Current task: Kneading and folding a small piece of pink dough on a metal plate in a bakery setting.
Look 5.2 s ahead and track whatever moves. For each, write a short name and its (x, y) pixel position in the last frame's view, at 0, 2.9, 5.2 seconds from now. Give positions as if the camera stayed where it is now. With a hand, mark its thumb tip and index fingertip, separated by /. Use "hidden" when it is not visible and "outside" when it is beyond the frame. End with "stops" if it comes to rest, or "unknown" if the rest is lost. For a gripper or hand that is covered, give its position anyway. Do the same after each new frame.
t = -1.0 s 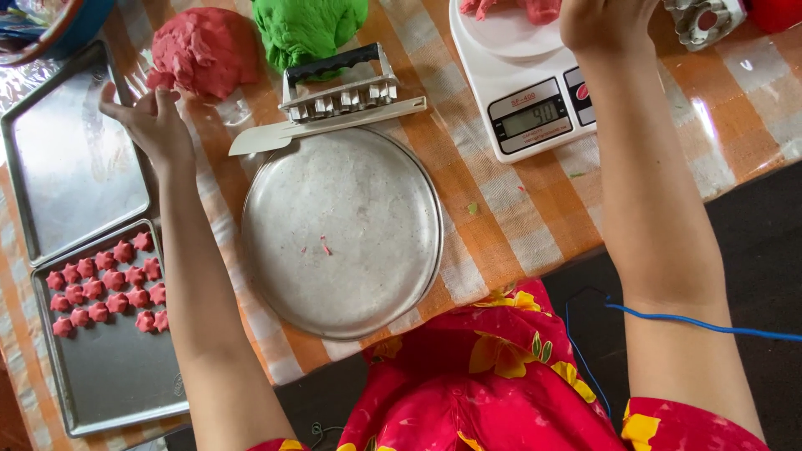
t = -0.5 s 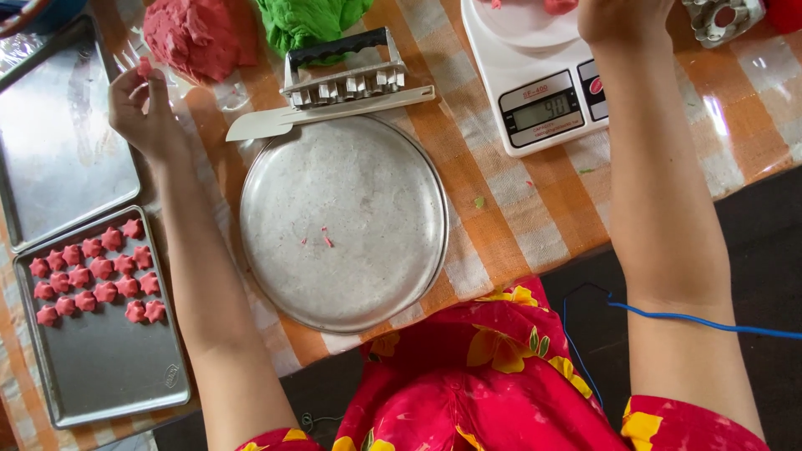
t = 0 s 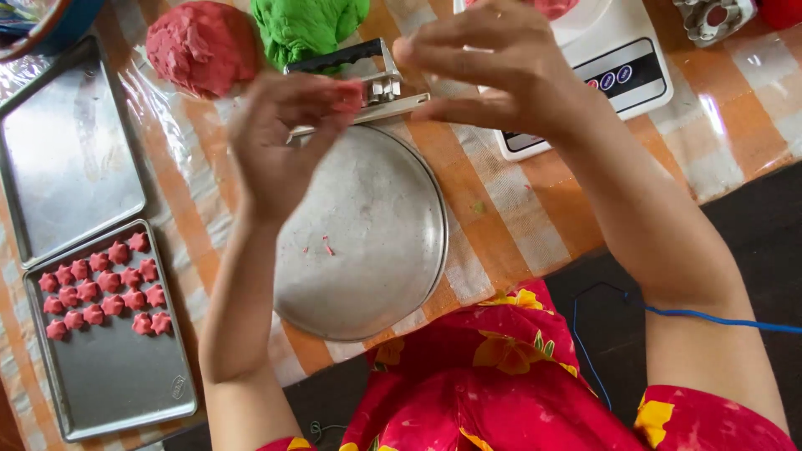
left hand: (337, 104)/(322, 90) (104, 93)/(67, 57) (201, 260)/(189, 261)

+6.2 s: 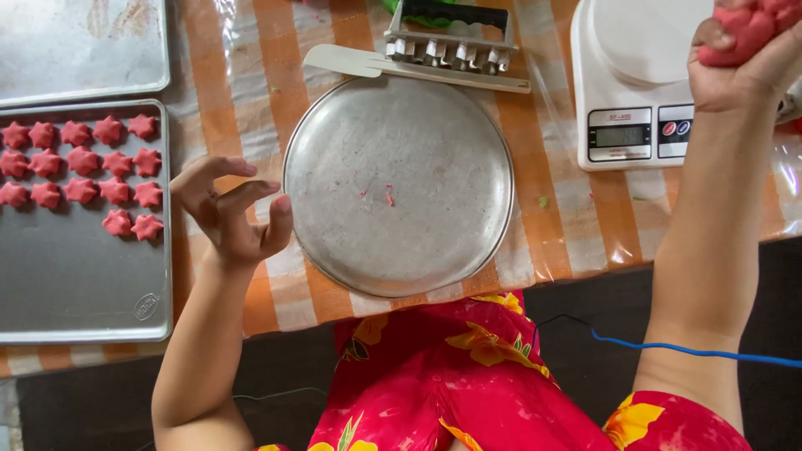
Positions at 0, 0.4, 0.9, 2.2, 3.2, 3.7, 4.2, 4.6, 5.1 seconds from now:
hand-sized piece of pink dough: (744, 33) (449, 116) (368, 236) (383, 168) (424, 116) (426, 121) (404, 153) (416, 130) (394, 183)
left hand: (275, 198)/(269, 187) (292, 183)/(295, 182) (382, 261)/(354, 193) (377, 271)/(337, 129) (400, 202)/(380, 188) (381, 175)/(386, 183) (346, 159)/(357, 162) (406, 185)/(395, 176) (396, 176)/(388, 167)
right hand: outside (490, 145)/(475, 94) unknown

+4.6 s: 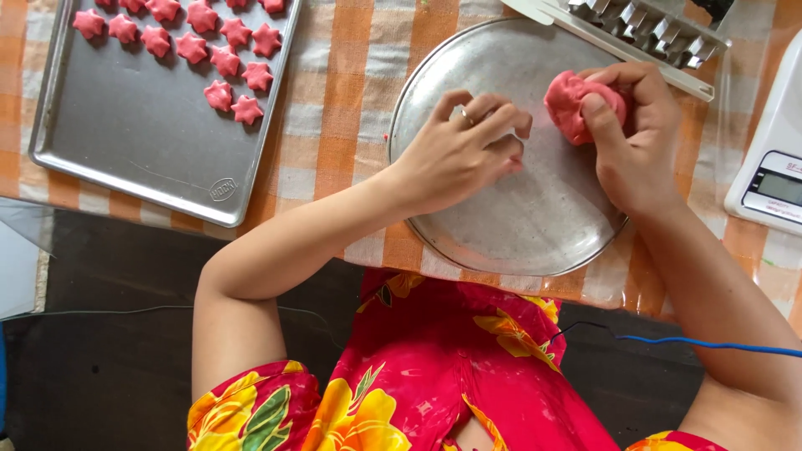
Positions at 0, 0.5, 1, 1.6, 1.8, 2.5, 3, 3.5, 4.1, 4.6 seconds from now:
hand-sized piece of pink dough: (581, 106) (530, 157) (540, 152) (529, 182) (529, 167) (532, 175) (528, 178) (522, 153) stops
left hand: (518, 161)/(513, 148) (528, 149)/(527, 137) (529, 160)/(517, 143) (531, 206)/(511, 158) (523, 184)/(512, 152) (512, 179)/(516, 160) (513, 179)/(515, 161) (511, 153)/(510, 135) (513, 150)/(505, 134) (515, 158)/(506, 137)
right hand: (591, 95)/(594, 84) (561, 157)/(519, 112) (534, 186)/(542, 117) (542, 174)/(544, 163) (524, 177)/(546, 151) (514, 176)/(543, 163) (527, 168)/(541, 165) (557, 158)/(544, 122) (553, 156)/(538, 154) (517, 170)/(561, 122)

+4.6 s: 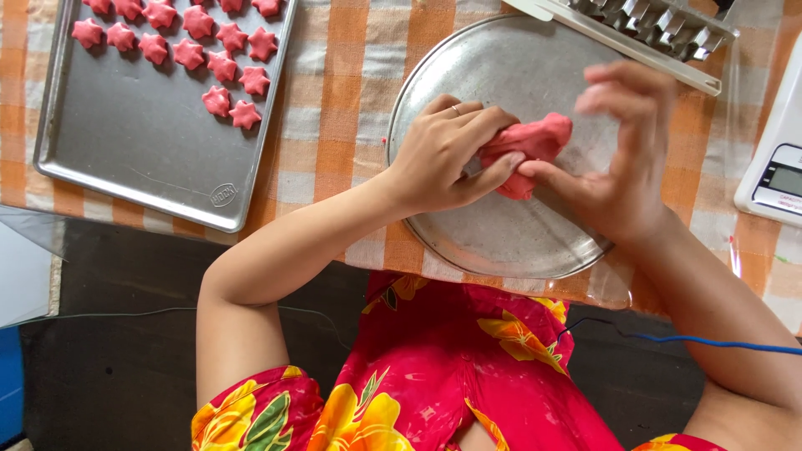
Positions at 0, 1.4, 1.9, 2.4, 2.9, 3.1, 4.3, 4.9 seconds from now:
hand-sized piece of pink dough: (526, 150) (522, 192) (523, 171) (536, 171) (516, 189) (528, 179) (526, 168) (529, 150)
left hand: (518, 158)/(509, 136) (511, 213)/(463, 185) (515, 188)/(469, 186) (515, 172)/(494, 167) (515, 177)/(482, 171) (513, 163)/(472, 171) (502, 132)/(494, 141) (518, 158)/(523, 91)
right hand: (520, 170)/(565, 120) (521, 214)/(540, 201) (513, 188)/(530, 169) (562, 193)/(560, 188) (523, 181)/(538, 192) (536, 156)/(542, 180) (583, 114)/(547, 105) (579, 160)/(671, 59)

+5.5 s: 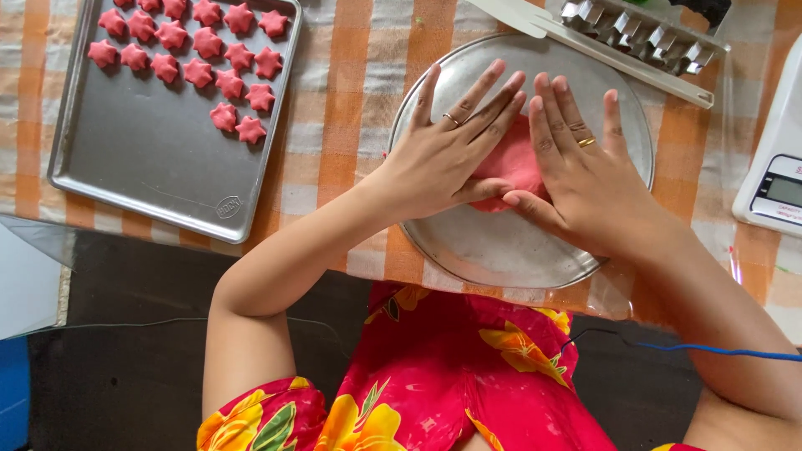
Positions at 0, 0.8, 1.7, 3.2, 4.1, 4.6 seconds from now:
hand-sized piece of pink dough: (514, 165) (522, 164) (522, 155) (513, 166) (524, 145) (534, 142)
left hand: (521, 187)/(526, 92) (505, 228)/(539, 150) (516, 214)/(490, 193) (488, 196)/(492, 156) (511, 183)/(507, 156) (505, 147)/(513, 132)
right hand: (506, 196)/(532, 98) (578, 157)/(580, 94) (529, 194)/(563, 202) (500, 236)/(510, 143) (525, 189)/(529, 152) (547, 167)/(555, 133)

